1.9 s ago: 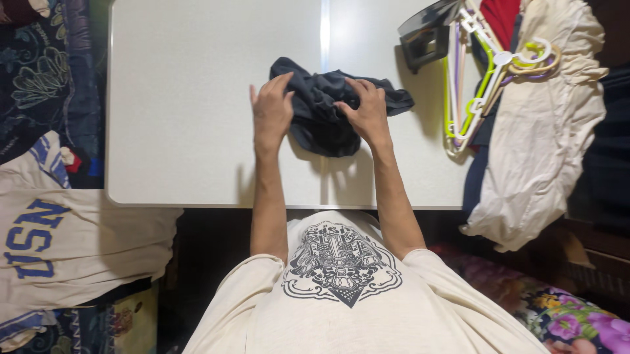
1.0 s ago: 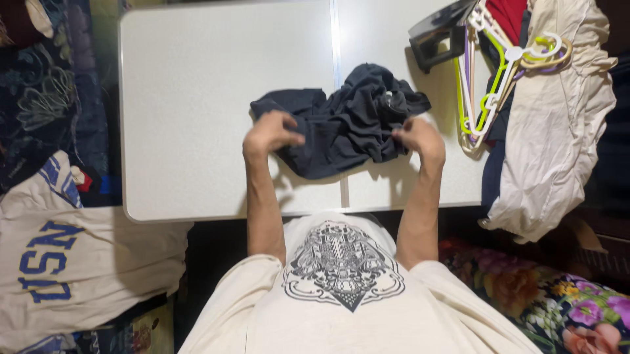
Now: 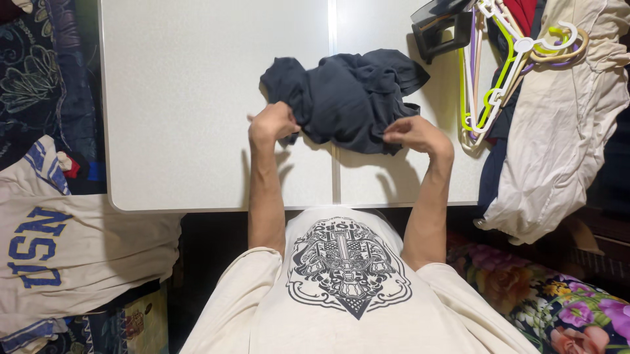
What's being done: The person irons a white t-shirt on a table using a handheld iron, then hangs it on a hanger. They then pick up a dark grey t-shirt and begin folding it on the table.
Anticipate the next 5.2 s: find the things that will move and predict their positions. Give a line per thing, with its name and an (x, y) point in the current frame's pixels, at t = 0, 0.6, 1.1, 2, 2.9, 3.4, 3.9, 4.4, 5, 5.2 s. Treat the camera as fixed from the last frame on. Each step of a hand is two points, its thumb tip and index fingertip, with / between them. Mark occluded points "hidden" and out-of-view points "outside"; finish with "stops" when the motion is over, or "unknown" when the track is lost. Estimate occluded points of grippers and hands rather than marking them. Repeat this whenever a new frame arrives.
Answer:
dark grey t-shirt: (345, 100) (336, 103) (338, 100) (338, 99) (340, 97) (344, 102) (343, 78) (344, 86) (339, 76) (328, 104)
left hand: (296, 112)/(292, 113) (349, 93)/(342, 88) (319, 79)/(317, 76) (314, 75)/(311, 71) (325, 83)/(328, 77) (332, 78)/(332, 73) (268, 58)/(271, 54) (312, 95)/(312, 88) (247, 58)/(251, 55) (273, 68)/(263, 62)
right hand: (388, 135)/(388, 129) (367, 115)/(354, 103) (373, 107)/(395, 62) (374, 119)/(375, 116) (362, 126)/(367, 119) (345, 103)/(352, 93) (408, 79)/(406, 69) (340, 114)/(344, 99) (436, 79)/(437, 79) (394, 84)/(396, 78)

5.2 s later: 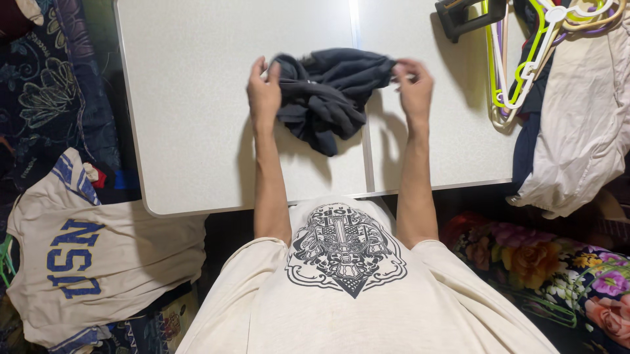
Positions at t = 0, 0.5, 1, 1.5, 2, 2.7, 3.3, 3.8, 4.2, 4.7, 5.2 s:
dark grey t-shirt: (330, 93) (331, 92) (330, 86) (350, 105) (353, 101) (349, 97) (343, 92) (343, 94) (337, 90) (334, 82) (334, 80)
left hand: (272, 64)/(262, 58) (332, 112)/(332, 89) (319, 83)/(318, 82) (324, 75)/(318, 65) (347, 88)/(345, 68) (330, 79)/(330, 73) (337, 102)/(336, 91) (322, 94)/(327, 92) (303, 69)/(308, 69) (281, 106)/(287, 102) (295, 77)/(289, 75)
right hand: (396, 66)/(397, 60) (348, 120)/(351, 104) (347, 97)/(352, 91) (357, 78)/(373, 60) (369, 104)/(375, 93) (363, 125)/(369, 121) (351, 104)/(357, 96) (352, 93)/(350, 83) (377, 70)/(376, 63) (363, 119)/(366, 116) (337, 79)/(342, 70)

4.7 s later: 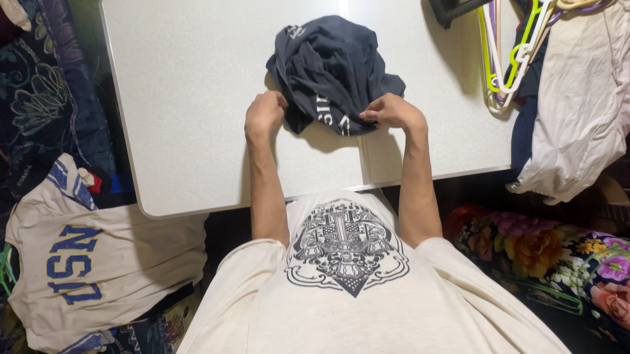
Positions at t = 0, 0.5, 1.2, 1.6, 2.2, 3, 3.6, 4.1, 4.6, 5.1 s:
dark grey t-shirt: (332, 75) (332, 73) (326, 54) (331, 54) (328, 63) (325, 78) (323, 70) (319, 75) stops
left hand: (279, 102)/(284, 98) (291, 72)/(286, 69) (249, 53)/(248, 55) (326, 71)/(325, 67) (322, 71)/(320, 63) (326, 93)/(310, 51) (303, 62)/(300, 60) (305, 74)/(299, 60) (284, 51)/(285, 52) (290, 76)/(282, 63)
right hand: (363, 112)/(366, 109) (335, 72)/(340, 62) (385, 63)/(381, 58) (364, 79)/(369, 75) (353, 70)/(358, 61) (358, 83)/(350, 58) (359, 58)/(357, 58) (354, 70)/(352, 62) (346, 71)/(343, 65) (340, 74)/(353, 41)

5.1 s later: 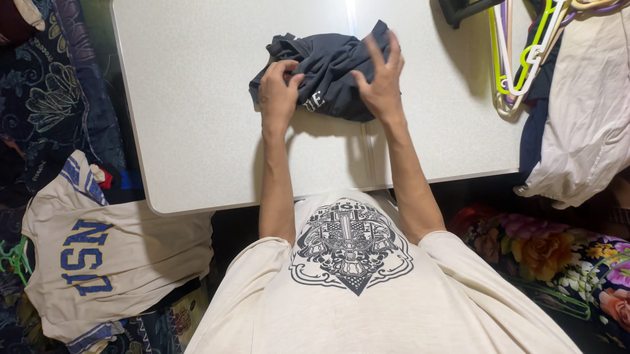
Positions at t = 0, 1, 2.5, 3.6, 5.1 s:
dark grey t-shirt: (327, 75) (338, 61) (351, 65) (370, 64) (378, 70)
left hand: (301, 76)/(293, 63) (307, 84)/(298, 82) (296, 67)/(290, 79) (282, 73)/(280, 69) (327, 88)/(318, 77)
right hand: (351, 74)/(365, 40) (347, 110)/(347, 94) (341, 114)/(346, 115) (416, 73)/(410, 70) (346, 87)/(344, 86)

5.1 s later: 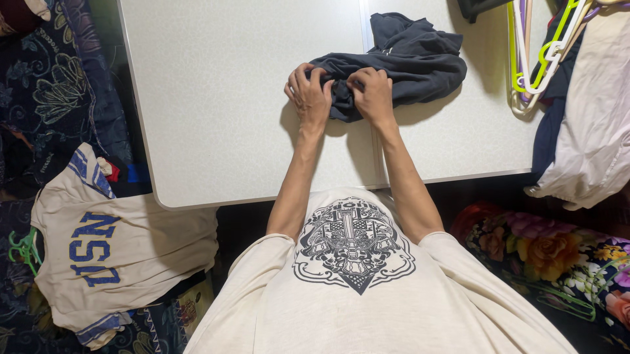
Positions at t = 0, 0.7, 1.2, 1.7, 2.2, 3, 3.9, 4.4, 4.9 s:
left hand: (331, 84)/(323, 73) (310, 55)/(310, 65) (348, 64)/(351, 61) (340, 58)/(332, 31) (287, 52)/(297, 33) (283, 50)/(299, 48) (301, 43)/(304, 43) stops
right hand: (351, 84)/(349, 82) (386, 57)/(386, 56) (378, 58)/(378, 57) (370, 57)/(372, 54) (373, 56)/(375, 47) (369, 55)/(366, 56) (369, 89)/(363, 87) (360, 109)/(354, 90) (388, 64)/(387, 60)

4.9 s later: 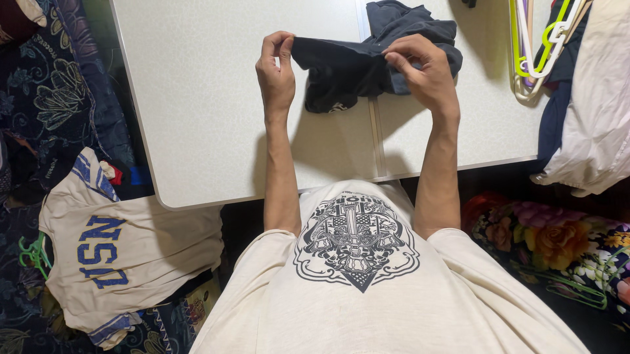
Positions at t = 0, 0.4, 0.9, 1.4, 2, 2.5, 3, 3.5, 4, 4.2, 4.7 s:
dark grey t-shirt: (376, 59) (375, 59) (382, 57) (349, 67) (359, 46) (341, 55) (338, 58) (327, 37) (323, 37) (326, 41) (318, 53)
left hand: (293, 41)/(296, 38) (290, 37)/(294, 21) (315, 91)/(304, 89) (275, 37)/(276, 32) (340, 67)/(333, 58) (299, 41)/(296, 37) (322, 69)/(316, 69) (300, 47)/(260, 27) (339, 67)/(338, 60) (306, 46)/(305, 44) (304, 64)/(304, 77)
right hand: (385, 56)/(384, 53) (381, 69)/(375, 58) (368, 96)/(375, 65) (390, 71)/(387, 61) (373, 77)/(384, 60) (387, 41)/(388, 41) (365, 101)/(389, 87) (395, 51)/(412, 20) (363, 67)/(369, 61) (375, 54)/(381, 59) (353, 82)/(359, 72)

